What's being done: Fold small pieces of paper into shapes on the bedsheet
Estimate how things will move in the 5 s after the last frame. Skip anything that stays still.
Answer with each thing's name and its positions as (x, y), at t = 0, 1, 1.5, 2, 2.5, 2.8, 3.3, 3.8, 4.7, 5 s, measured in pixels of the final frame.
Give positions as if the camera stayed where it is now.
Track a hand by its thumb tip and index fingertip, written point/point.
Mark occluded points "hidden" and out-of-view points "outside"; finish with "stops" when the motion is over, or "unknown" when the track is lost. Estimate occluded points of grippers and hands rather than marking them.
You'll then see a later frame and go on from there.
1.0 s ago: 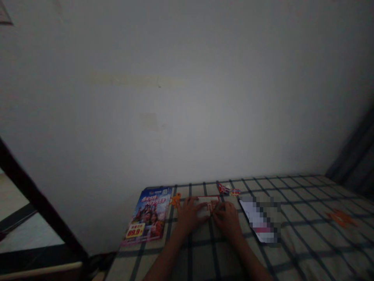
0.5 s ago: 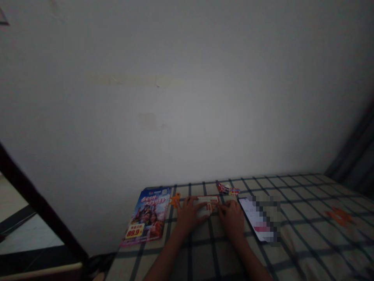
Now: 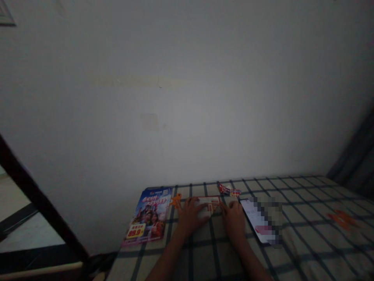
right hand: (225, 208)/(221, 203) (216, 207)/(217, 206) (215, 213)/(217, 205) (212, 220)/(217, 205) (219, 210)/(217, 205) (217, 215)/(214, 215) (219, 212)/(217, 212) (224, 208)/(220, 204) (217, 209)/(218, 207) (216, 212)/(218, 207)

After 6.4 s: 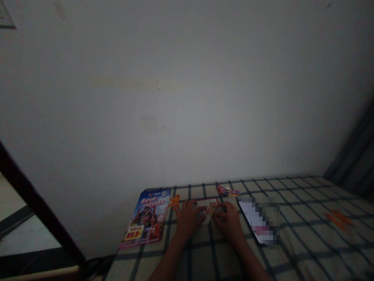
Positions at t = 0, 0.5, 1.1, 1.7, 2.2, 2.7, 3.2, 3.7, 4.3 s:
left hand: (205, 216)/(205, 208) (205, 217)/(205, 208) (205, 217)/(206, 208) (207, 227)/(205, 208) (205, 226)/(205, 216) (205, 219)/(204, 216) (204, 216)/(203, 212) (204, 215)/(206, 211) (207, 216)/(208, 212)
right hand: (217, 215)/(215, 215) (219, 211)/(219, 208) (221, 212)/(220, 203) (215, 218)/(209, 211) (214, 218)/(209, 211) (211, 223)/(209, 220) (213, 220)/(210, 219) (213, 220)/(209, 218) (214, 218)/(208, 214)

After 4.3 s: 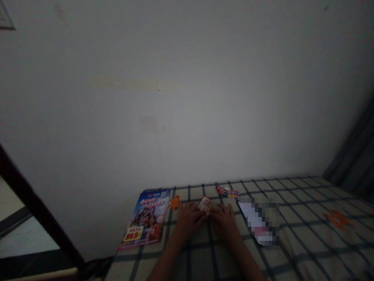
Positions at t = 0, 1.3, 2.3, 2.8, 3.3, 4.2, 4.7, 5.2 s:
red and white printed paper: (205, 207) (207, 216) (206, 213) stops

